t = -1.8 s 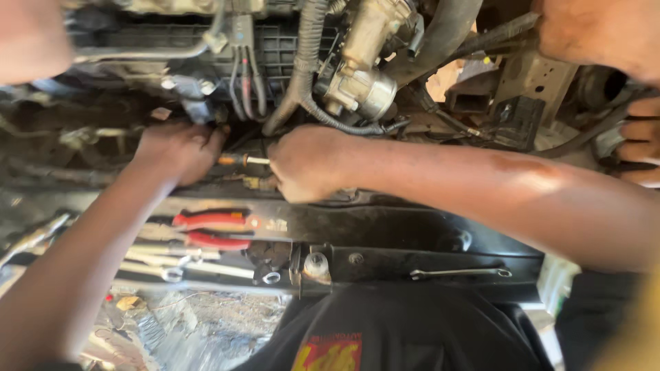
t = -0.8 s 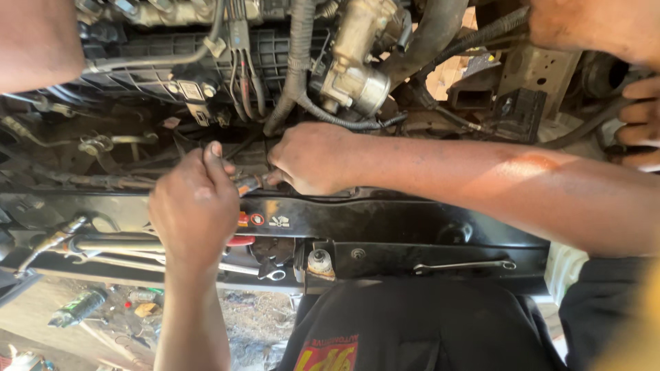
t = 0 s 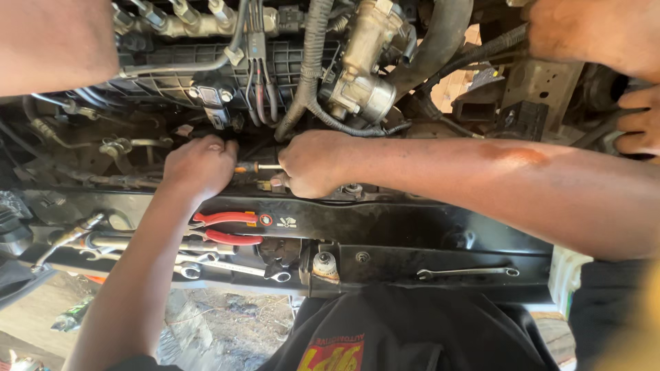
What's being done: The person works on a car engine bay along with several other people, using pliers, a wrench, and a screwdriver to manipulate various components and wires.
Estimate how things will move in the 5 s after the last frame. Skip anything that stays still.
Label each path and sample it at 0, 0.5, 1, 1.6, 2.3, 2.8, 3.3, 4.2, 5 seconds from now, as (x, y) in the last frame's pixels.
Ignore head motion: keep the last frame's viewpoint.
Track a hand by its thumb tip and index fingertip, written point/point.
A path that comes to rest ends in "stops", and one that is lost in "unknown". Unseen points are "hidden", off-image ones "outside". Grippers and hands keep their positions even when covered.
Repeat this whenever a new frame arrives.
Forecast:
dark-handled screwdriver: (275, 167) (262, 150) (413, 205) (407, 209) (416, 192) (392, 186) (389, 183) hidden hidden
left hand: (228, 138)/(218, 159) (222, 124)/(211, 148) (336, 285)/(319, 259) (397, 295)/(368, 262) (349, 279)/(341, 206) (306, 288)/(333, 215) (297, 238)/(293, 217) (400, 117)/(408, 114) (395, 125)/(402, 119)
right hand: (277, 184)/(304, 172) (290, 165)/(288, 160) (395, 179)/(376, 198) (409, 208)/(368, 199) (409, 196)/(377, 192) (397, 193)/(345, 169) (391, 189)/(375, 180) (401, 187)/(397, 183) (383, 192)/(366, 184)

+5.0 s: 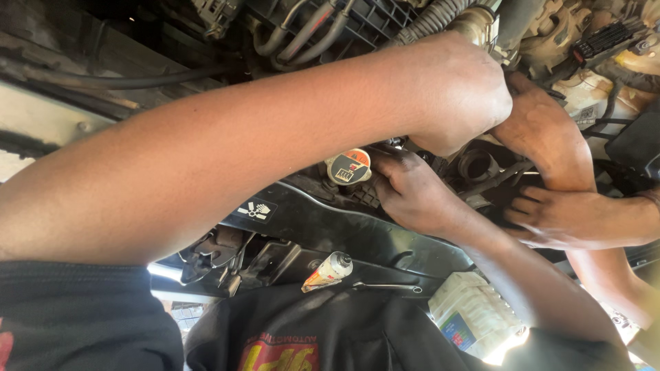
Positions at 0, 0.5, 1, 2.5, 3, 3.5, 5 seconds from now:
right hand: (375, 176)/(357, 158) (370, 181)/(350, 162) (367, 180)/(345, 162) (376, 176)/(359, 161) (374, 174)/(357, 153) (373, 172)/(352, 144) (374, 178)/(350, 155)

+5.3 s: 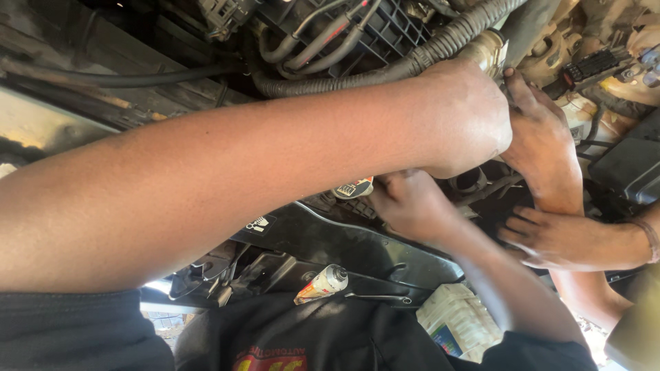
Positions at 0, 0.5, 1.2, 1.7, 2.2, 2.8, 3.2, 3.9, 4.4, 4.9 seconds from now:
right hand: (369, 189)/(360, 172) (367, 192)/(366, 172) (368, 194)/(364, 169) (369, 191)/(371, 179) (372, 191)/(346, 172) (374, 188)/(351, 171) (367, 193)/(366, 181) (366, 189)/(352, 178) (373, 194)/(356, 172) (370, 191)/(357, 183)

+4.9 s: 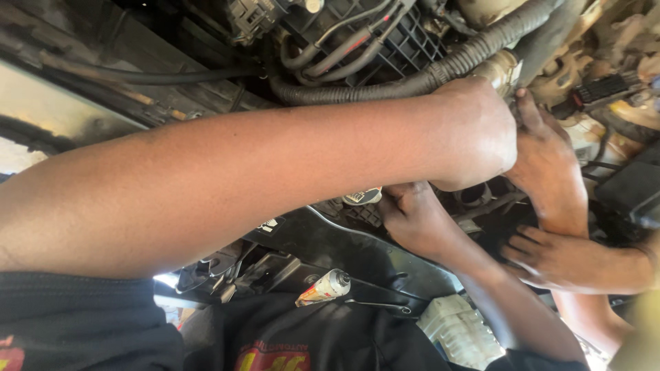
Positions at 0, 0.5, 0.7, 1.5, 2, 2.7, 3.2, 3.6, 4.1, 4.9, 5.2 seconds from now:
dark-handled screwdriver: hidden hidden hidden hidden hidden hidden (416, 232) (426, 231) (409, 246) (411, 231) (412, 227)
left hand: (443, 158)/(450, 155) (413, 181)/(418, 167) (423, 204)/(418, 202) (380, 202)/(386, 194) (378, 204)/(385, 196) (387, 207)/(392, 202) (385, 232)/(391, 209) (379, 224)/(392, 207) (398, 217)/(395, 210) (384, 204)/(387, 203) (380, 218)/(388, 207)
right hand: (377, 197)/(364, 189) (373, 205)/(364, 189) (369, 196)/(365, 184) (368, 195)/(367, 184) (367, 195)/(369, 177) (393, 212)/(387, 196) (394, 249)/(408, 214) (398, 247)/(408, 211) (394, 261)/(418, 228) (397, 207)/(391, 191) (392, 239)/(404, 203)

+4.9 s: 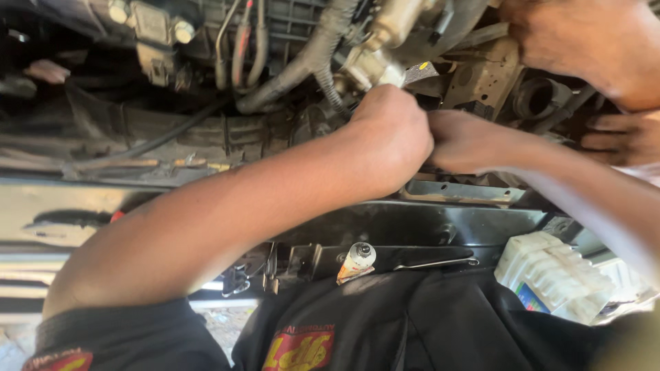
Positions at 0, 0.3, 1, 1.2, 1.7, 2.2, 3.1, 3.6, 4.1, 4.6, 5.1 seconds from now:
dark-handled screwdriver: (433, 175) (437, 169) (418, 183) (416, 188) (398, 188) (407, 184) (422, 177) (411, 184) (404, 197) (390, 204) (406, 197)
left hand: (385, 161)/(393, 157) (385, 176)/(395, 161) (398, 172)/(399, 163) (395, 174)/(398, 161) (382, 164)/(381, 160) (357, 175)/(364, 170) (396, 178)/(395, 164) (375, 179)/(386, 164) (376, 173)/(385, 167) (388, 174)/(387, 161) (359, 173)/(378, 157)
right hand: (420, 154)/(415, 139) (414, 191)/(424, 147) (411, 188)/(443, 174) (406, 201)/(433, 176) (399, 205)/(406, 177) (418, 141)/(409, 126) (413, 196)/(441, 170) (406, 197)/(443, 186) (395, 210)/(419, 171) (388, 239)/(376, 225) (414, 206)/(412, 198)

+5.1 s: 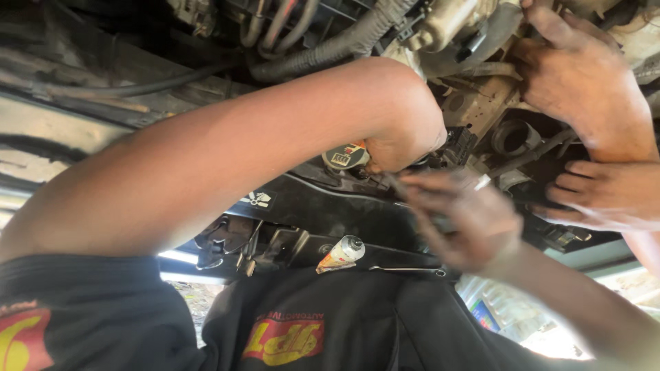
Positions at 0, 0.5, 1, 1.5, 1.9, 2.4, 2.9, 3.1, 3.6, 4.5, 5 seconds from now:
dark-handled screwdriver: (410, 194) (392, 169) (379, 150) (368, 135) (368, 140) (369, 138) (376, 140) (393, 144) (396, 149) (394, 170) hidden
left hand: (368, 163)/(386, 151) (394, 159)/(393, 158) (404, 166)/(400, 158) (336, 210)/(307, 155) (295, 221)/(295, 144) (353, 180)/(329, 152) (359, 153)/(357, 145) (357, 145)/(353, 145) (382, 143)/(373, 141) (378, 152)/(375, 145) (355, 161)/(355, 151)
right hand: (415, 204)/(417, 196) (420, 167)/(409, 146) (396, 161)/(376, 142) (387, 153)/(369, 140) (386, 157)/(365, 138) (387, 156)/(366, 142) (409, 163)/(381, 132) (404, 156)/(390, 128) (394, 184)/(416, 156) (389, 181)/(405, 147) (358, 184)/(391, 117)

